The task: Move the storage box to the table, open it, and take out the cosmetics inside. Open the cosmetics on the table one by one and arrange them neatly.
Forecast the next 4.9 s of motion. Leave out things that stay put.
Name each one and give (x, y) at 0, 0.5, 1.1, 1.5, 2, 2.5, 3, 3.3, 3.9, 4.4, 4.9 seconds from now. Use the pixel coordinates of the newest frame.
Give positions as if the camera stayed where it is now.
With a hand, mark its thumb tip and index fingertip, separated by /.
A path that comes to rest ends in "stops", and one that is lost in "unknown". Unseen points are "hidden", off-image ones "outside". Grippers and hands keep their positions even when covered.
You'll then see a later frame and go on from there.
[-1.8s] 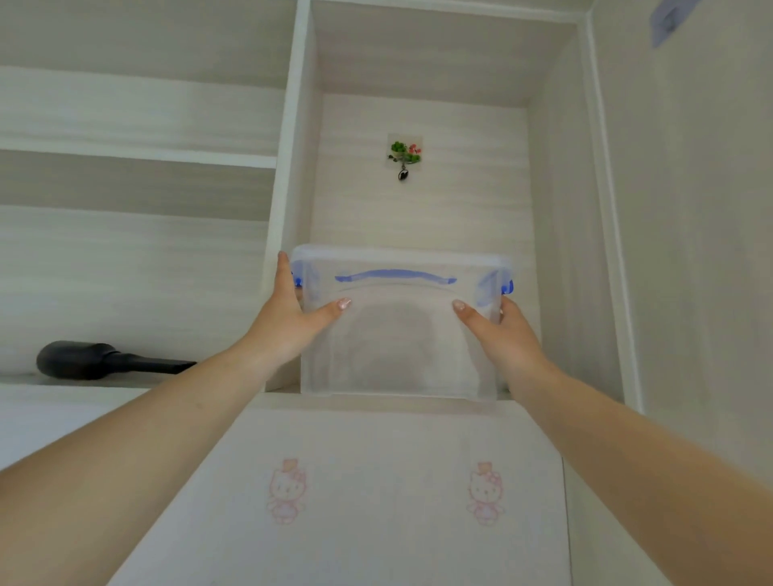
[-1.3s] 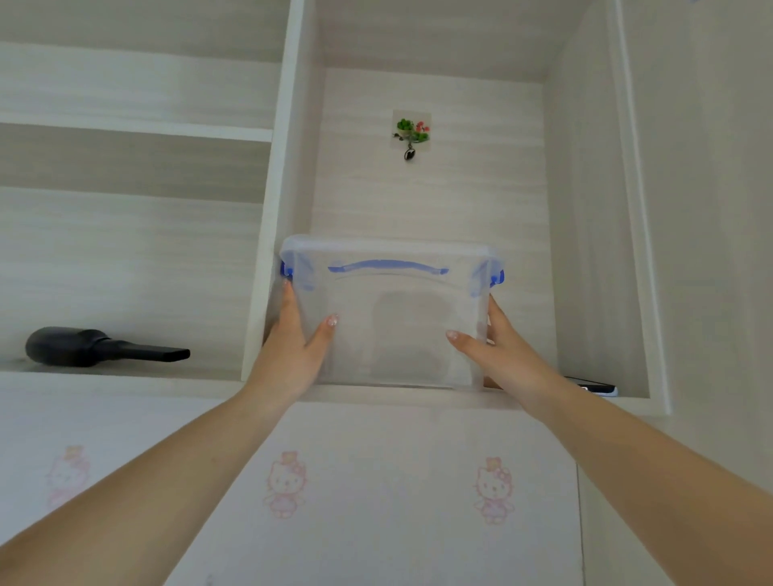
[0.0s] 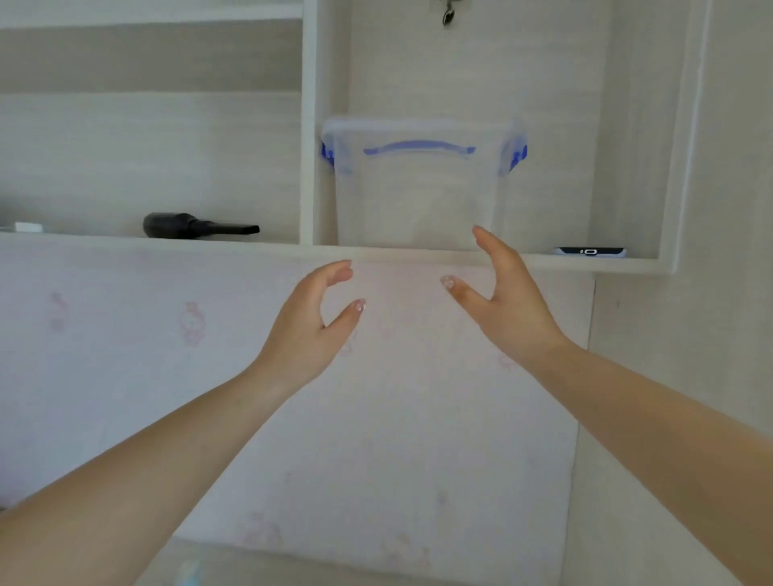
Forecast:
left hand: (356, 304)/(349, 265) (177, 522)/(186, 481) outside/(28, 579) outside/(8, 573) outside outside outside outside outside outside outside
right hand: (444, 278)/(473, 228) (323, 481)/(346, 420) (166, 573)/(200, 507) (72, 566)/(119, 517) outside outside/(81, 579) outside outside outside outside outside

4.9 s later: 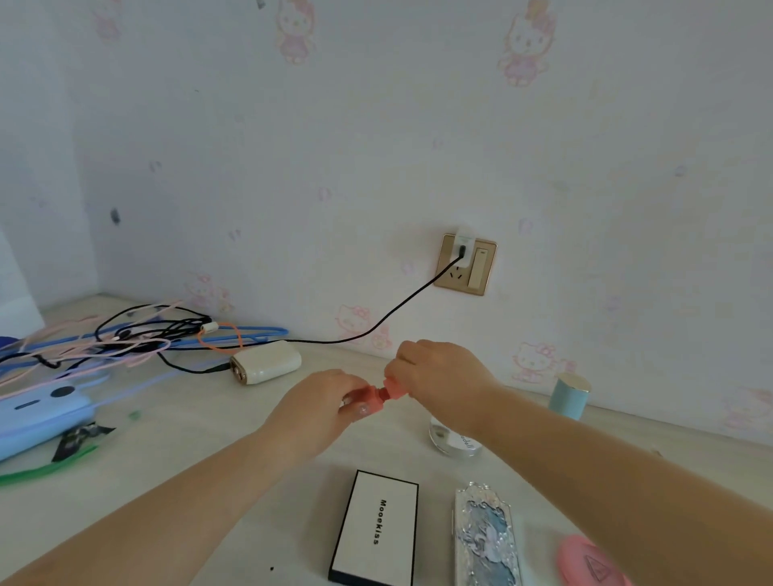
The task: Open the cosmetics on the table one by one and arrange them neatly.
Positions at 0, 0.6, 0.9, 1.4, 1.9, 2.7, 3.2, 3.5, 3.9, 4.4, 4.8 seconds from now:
coral lip tint applicator cap: (395, 387) (394, 388) (384, 401) stops
round silver powder compact: (454, 440) (454, 440) (454, 440) (454, 440) (454, 440) (455, 407) (462, 410) (469, 421) (458, 410) (463, 404) (457, 414)
left hand: (368, 402)/(372, 396) (357, 415)/(353, 404) (356, 415)/(352, 401) (360, 417)/(343, 377) (431, 440)/(426, 408) (432, 398)/(437, 396) (454, 391)/(489, 409) (460, 395)/(485, 410) (458, 400)/(471, 411) (410, 410)/(420, 408) (423, 438)/(412, 418)
right hand: (407, 375)/(385, 369) (386, 402)/(394, 391) (378, 403)/(383, 399) (380, 411)/(391, 380) (450, 389)/(444, 370) (439, 416)/(443, 401) (451, 414)/(445, 393) (464, 410)/(448, 401) (465, 407)/(469, 414) (537, 364)/(511, 339) (512, 370)/(489, 354)

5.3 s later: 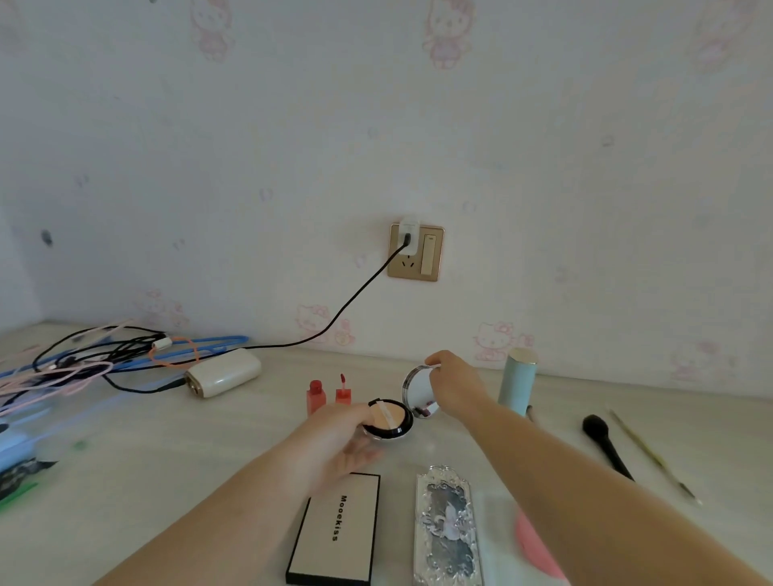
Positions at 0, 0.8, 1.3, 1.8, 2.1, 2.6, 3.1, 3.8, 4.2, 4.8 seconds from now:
light blue pump bottle: (513, 398) (513, 398) (513, 398) (509, 406) (512, 403) (510, 387) (474, 393) (479, 402) (478, 400) (487, 423)
light blue bottle cap: (521, 366) (521, 366) (521, 366) (521, 371) (529, 369) (530, 340) (546, 381) (521, 430) (517, 429) hidden
left hand: (372, 426)/(372, 415) (379, 413)/(377, 411) (481, 410)/(475, 387) (518, 402)/(522, 399) (514, 404)/(518, 399) (525, 393)/(516, 383) (491, 401)/(480, 396) (495, 403)/(479, 394) (498, 416)/(459, 369) (584, 431)/(606, 435)
right hand: (444, 372)/(426, 359) (434, 360)/(435, 339) (560, 355)/(546, 324) (503, 395)/(517, 360) (498, 385)/(528, 352) (509, 357)/(520, 333) (540, 384)/(547, 365) (521, 431)/(517, 385) (504, 430)/(524, 372) (648, 418)/(627, 396)

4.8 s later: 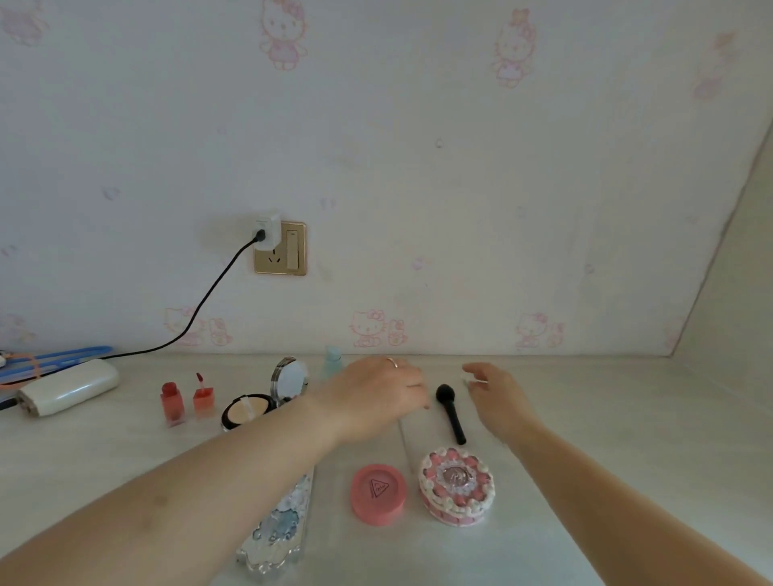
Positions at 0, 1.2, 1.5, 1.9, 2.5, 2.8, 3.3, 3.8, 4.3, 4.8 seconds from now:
thin pale pink eyeshadow brush: (403, 441) (451, 416) (443, 383) (349, 487) outside outside outside outside stops
black powder brush: (451, 412) (464, 375) (477, 346) (326, 430) outside outside outside stops
left hand: (404, 397)/(425, 398) (441, 410)/(425, 409) (386, 376)/(409, 380) (181, 534)/(251, 515) outside outside outside outside (424, 444)/(433, 434) (470, 406)/(489, 396)
right hand: (474, 380)/(463, 364) (476, 389)/(472, 362) (489, 364)/(483, 337) (349, 457)/(339, 423) outside outside outside outside/(210, 559) (506, 450)/(503, 439) (483, 416)/(492, 400)

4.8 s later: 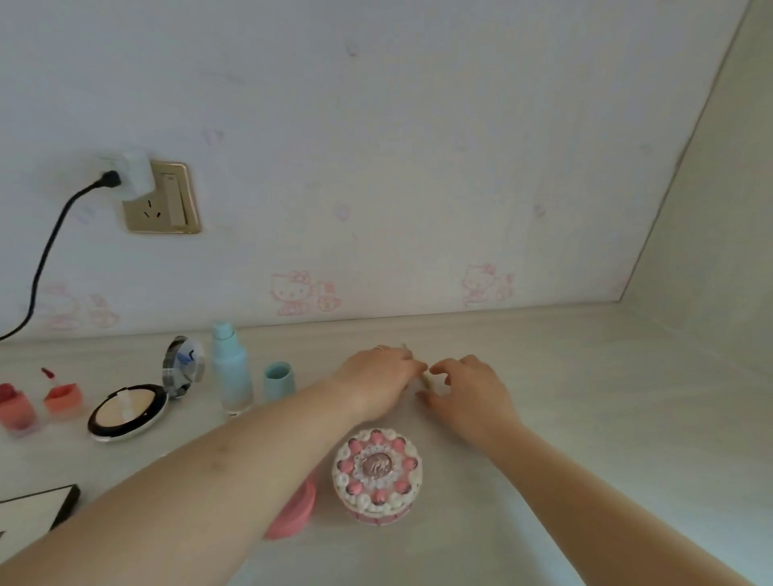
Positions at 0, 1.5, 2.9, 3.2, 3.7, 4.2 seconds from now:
yellow eyebrow pencil: (425, 379) outside outside outside outside outside
left hand: (405, 374)/(428, 361) outside unknown
right hand: (420, 384)/(432, 365) outside/(116, 585) outside outside outside outside

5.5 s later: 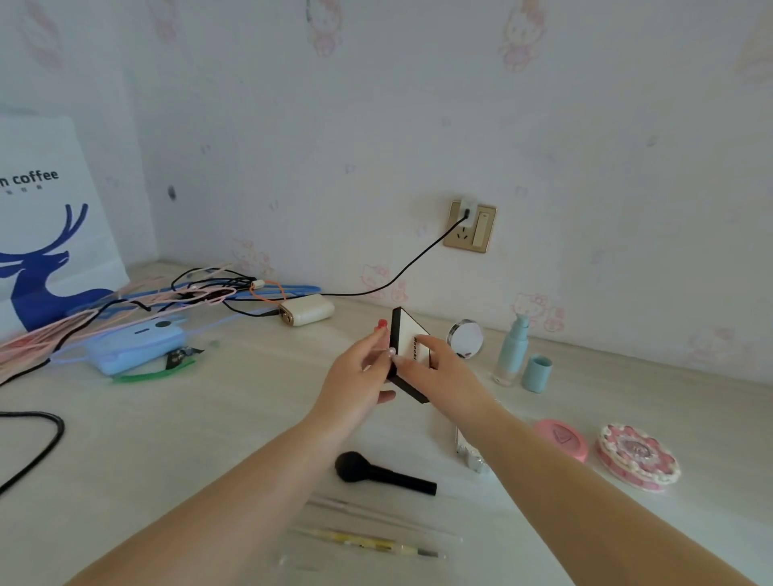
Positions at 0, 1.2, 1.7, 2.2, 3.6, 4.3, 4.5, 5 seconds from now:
black and white Mooekiss palette: (409, 353) (384, 361) (367, 390) (348, 389) (391, 409) stops
ornate silver and blue palette: (471, 452) (471, 452) (471, 452) (471, 452) (486, 432) (481, 398) (482, 395) (480, 354)
left hand: (388, 346)/(395, 319) (339, 365)/(359, 352) (324, 384)/(343, 389) (319, 379)/(320, 388) (477, 413)/(478, 417) (440, 386)/(464, 359) (442, 376)/(460, 355) (472, 350)/(488, 354)
right hand: (391, 352)/(409, 334) (435, 364)/(415, 352) (419, 389)/(399, 374) (402, 382)/(386, 383) (483, 417)/(477, 392) (479, 418)/(475, 365) (474, 417)/(471, 359) (467, 365)/(472, 343)

